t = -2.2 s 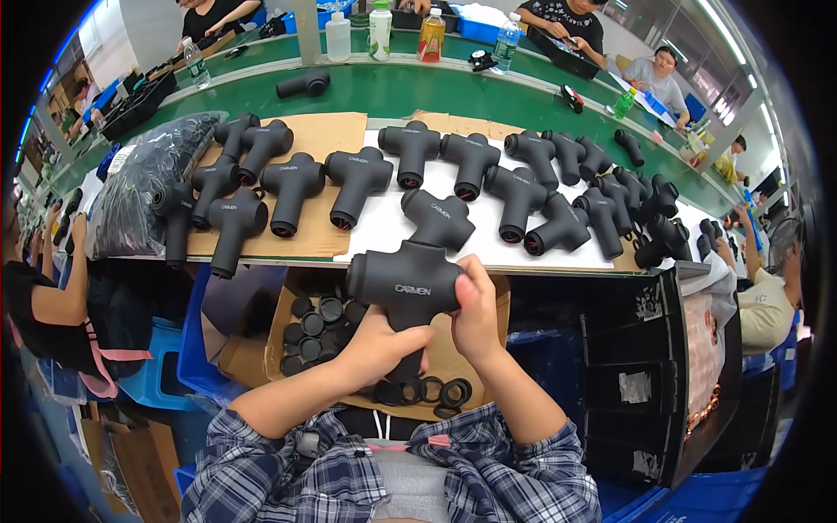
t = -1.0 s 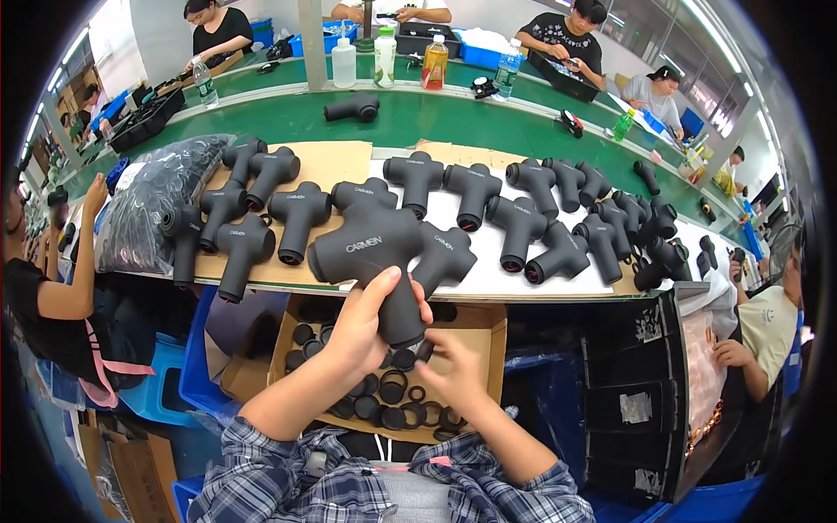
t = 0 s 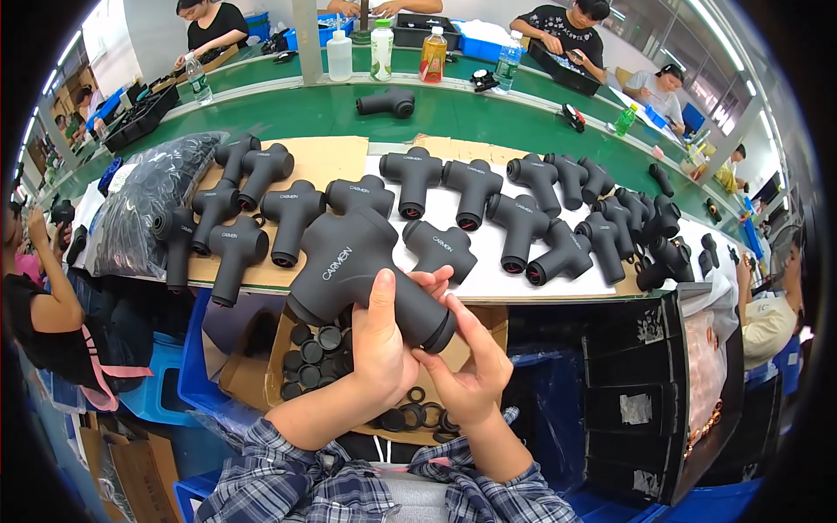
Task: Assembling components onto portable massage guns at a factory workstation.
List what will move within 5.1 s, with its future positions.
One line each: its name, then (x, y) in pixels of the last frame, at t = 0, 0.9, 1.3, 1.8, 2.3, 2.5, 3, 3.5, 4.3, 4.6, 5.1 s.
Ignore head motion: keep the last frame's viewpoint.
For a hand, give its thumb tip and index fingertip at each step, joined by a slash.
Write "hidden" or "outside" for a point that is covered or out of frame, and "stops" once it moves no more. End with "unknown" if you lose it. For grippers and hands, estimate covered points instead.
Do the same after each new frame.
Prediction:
black massage gun: (356, 268) (346, 256) (340, 252) (346, 253) (360, 247) (368, 248) (381, 255) (385, 242) (435, 153) (466, 80) (491, 113)
black round end cap: (441, 332) (435, 318) (434, 318) (438, 320) (437, 323) (439, 325) (444, 338) (451, 325) (447, 265) (483, 151) hidden
left hand: (379, 269)/(414, 274) (377, 261)/(402, 258) (367, 256)/(394, 258) (384, 265)/(407, 262) (391, 260)/(423, 267) (394, 259)/(433, 270) (404, 264)/(439, 274) (421, 263)/(447, 266) (459, 201)/(467, 184) (427, 149)/(422, 143) (432, 209)/(427, 182)
right hand: (417, 347)/(455, 309) (418, 336)/(442, 300) (417, 336)/(448, 292) (435, 315)/(429, 309) (456, 295)/(460, 279) (450, 308)/(471, 273) (457, 305)/(488, 269) (464, 310)/(490, 274) (433, 272)/(435, 207) (476, 133)/(470, 141) (499, 130)/(510, 137)

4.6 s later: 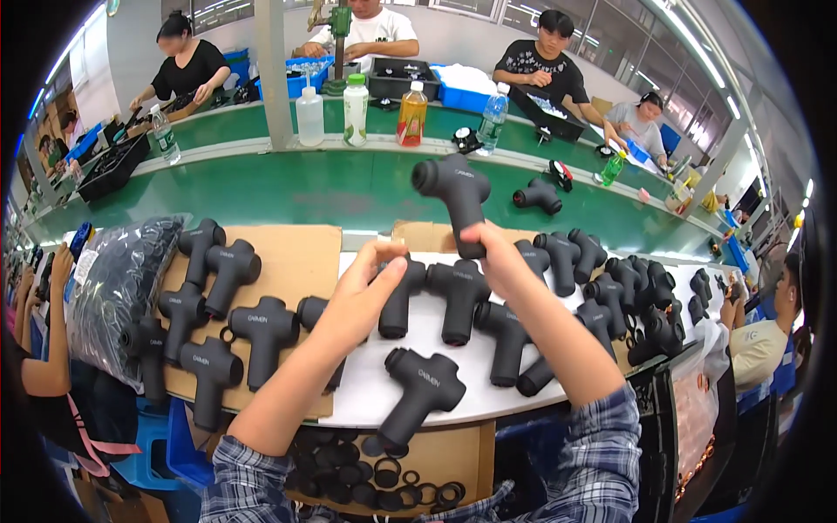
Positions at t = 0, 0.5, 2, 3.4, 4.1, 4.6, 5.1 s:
black massage gun: (458, 187) (477, 186) (638, 243) stops
black massage gun: (318, 315) (318, 315) (338, 311) (307, 391) (319, 392) (313, 387) (313, 384)
black massage gun: (399, 285) (399, 285) (294, 245) stops
left hand: (410, 273)/(403, 254) (417, 337)/(410, 307) (355, 343)/(326, 345) (354, 397)/(362, 384) (372, 401)/(376, 384) (368, 397)/(369, 379) (364, 394)/(364, 374)
right hand: (465, 230)/(457, 236) (484, 199)/(495, 203) (294, 281)/(298, 257) (387, 454)/(415, 426) (395, 443)/(419, 416) (401, 434)/(422, 406) (401, 424)/(413, 405)

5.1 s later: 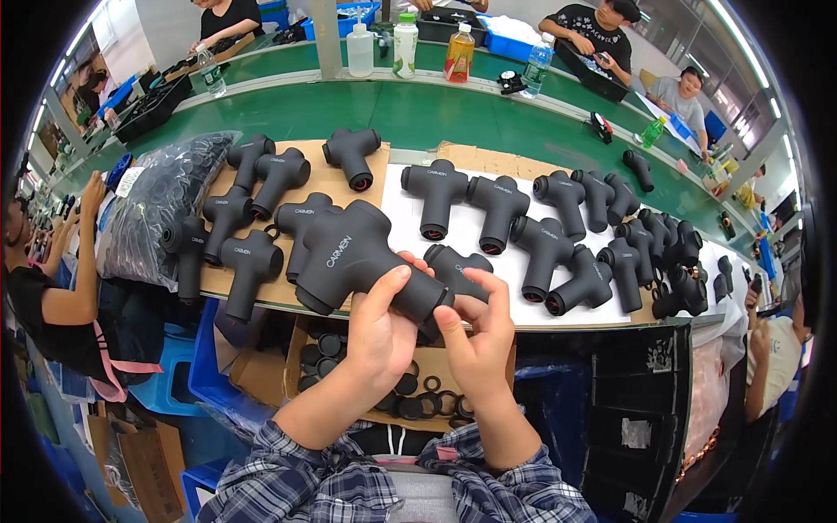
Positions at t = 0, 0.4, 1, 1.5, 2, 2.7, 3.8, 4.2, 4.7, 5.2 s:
black massage gun: (356, 255) (356, 256) (366, 256) (377, 264) (383, 252) (461, 103) (517, 123) stops
black massage gun: (434, 190) (434, 190) (434, 190) (434, 190) (434, 190) (434, 190) (414, 168) (378, 226) (395, 250) (371, 258)
black round end cap: (438, 312) (437, 316) (440, 320) (449, 335) (450, 319) hidden hidden hidden hidden hidden
black round end cap: hidden hidden hidden hidden hidden hidden hidden (404, 371) (460, 337) (452, 323)
left hand: (404, 269)/(406, 255) (402, 269)/(403, 255) (410, 272)/(416, 262) (422, 281)/(428, 269) (432, 272)/(436, 260) (447, 180)/(415, 194) (420, 162)/(435, 179) (404, 225)/(411, 220) (407, 261)/(431, 253) (411, 278)/(420, 259)
right hand: (434, 310)/(448, 295) (432, 306)/(440, 304) (461, 290)/(474, 274) (474, 297)/(484, 271) (463, 315)/(479, 265) (468, 147)/(483, 133) (410, 387)/(421, 371) (403, 389)/(407, 373) (464, 348)/(469, 328) (440, 339)/(465, 299)

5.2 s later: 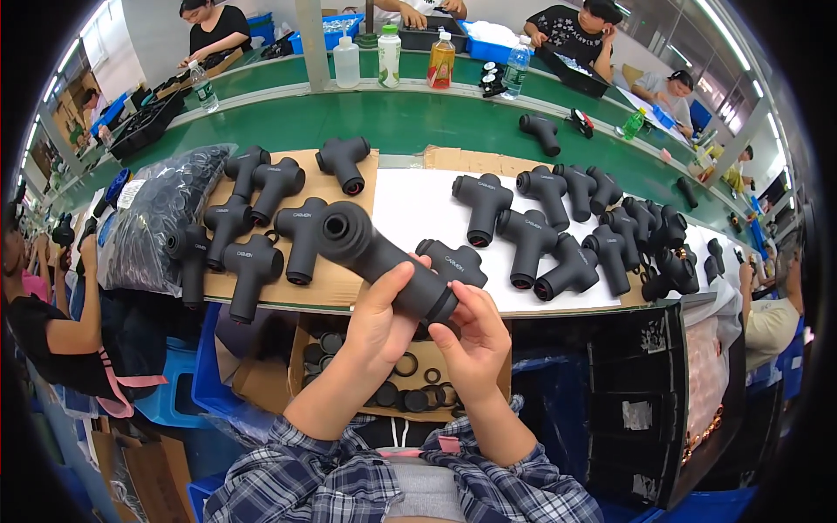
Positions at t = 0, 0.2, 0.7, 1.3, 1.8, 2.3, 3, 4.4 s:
black massage gun: (366, 248) (362, 247) (370, 246) (380, 247) (386, 248) (421, 244) (435, 195) (587, 159)
black round end cap: (443, 307) (434, 303) (437, 317) (440, 319) (448, 323) (456, 327) hidden hidden
left hand: (403, 267)/(410, 252) (403, 262)/(401, 250) (417, 269)/(412, 262) (420, 271)/(418, 263) (432, 277)/(427, 265) (447, 293)/(461, 262) (459, 254)/(481, 230) (454, 301)/(422, 292)
right hand: (433, 323)/(453, 284) (422, 322)/(445, 282) (448, 303)/(432, 310) (460, 294)/(469, 261) (460, 318)/(486, 270) (458, 339)/(432, 288) (448, 284)/(442, 257) (394, 356)/(403, 336)

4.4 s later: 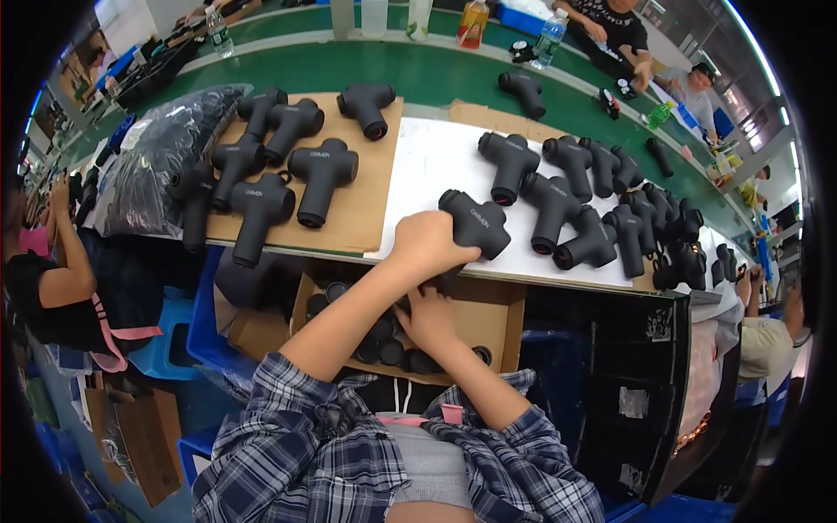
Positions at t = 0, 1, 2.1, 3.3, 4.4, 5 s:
black massage gun: (472, 228) (481, 222) (452, 232) (416, 231) (403, 244) (425, 247)
black round end cap: hidden hidden (501, 290) (478, 294) (471, 294) (449, 307)
left hand: (474, 259)/(441, 246) (471, 246)/(438, 217) (472, 250)/(472, 251) (451, 259)/(445, 235) (450, 271)/(445, 246) (465, 281)/(454, 259)
right hand: (402, 313)/(413, 292) (442, 264)/(458, 247) (479, 299)/(521, 281) (492, 261)/(494, 241) (466, 306)/(479, 278) (422, 310)/(438, 271)

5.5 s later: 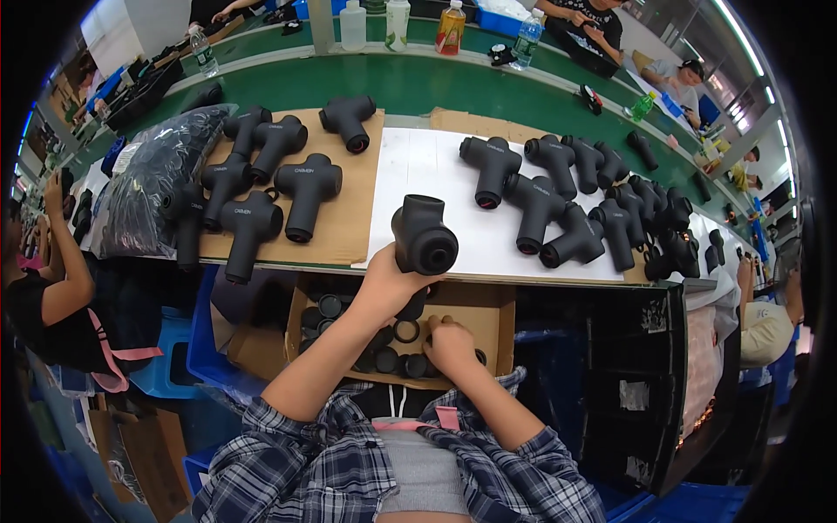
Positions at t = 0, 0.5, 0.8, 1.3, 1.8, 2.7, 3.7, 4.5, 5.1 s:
black massage gun: (347, 119) (347, 119) (347, 119) (347, 119) (347, 119) (347, 119) (411, 105) (395, 178) (383, 171)
black massage gun: (421, 239) (428, 230) (437, 201) (454, 111) (407, 78) (453, 57) (546, 67) stops
small black ring: hidden (456, 258) (453, 233) hidden hidden hidden hidden hidden hidden
black round end cap: hidden hidden hidden hidden hidden hidden (408, 322) (460, 240) (453, 239)
left hand: (440, 273)/(429, 259) (442, 272)/(429, 256) (448, 260)/(443, 247) (470, 170)/(466, 181) (429, 110)/(436, 127) (425, 127)/(404, 110) (411, 121)/(409, 135) (429, 198)/(437, 195) (421, 199)/(428, 188)
right hand: (429, 342)/(435, 325) (457, 274)/(475, 247) (450, 254)/(460, 224) (458, 142)/(460, 121) (426, 139)/(433, 131) (453, 91)/(468, 77) (414, 315)/(412, 302) (445, 256)/(474, 227) (438, 254)/(466, 225)

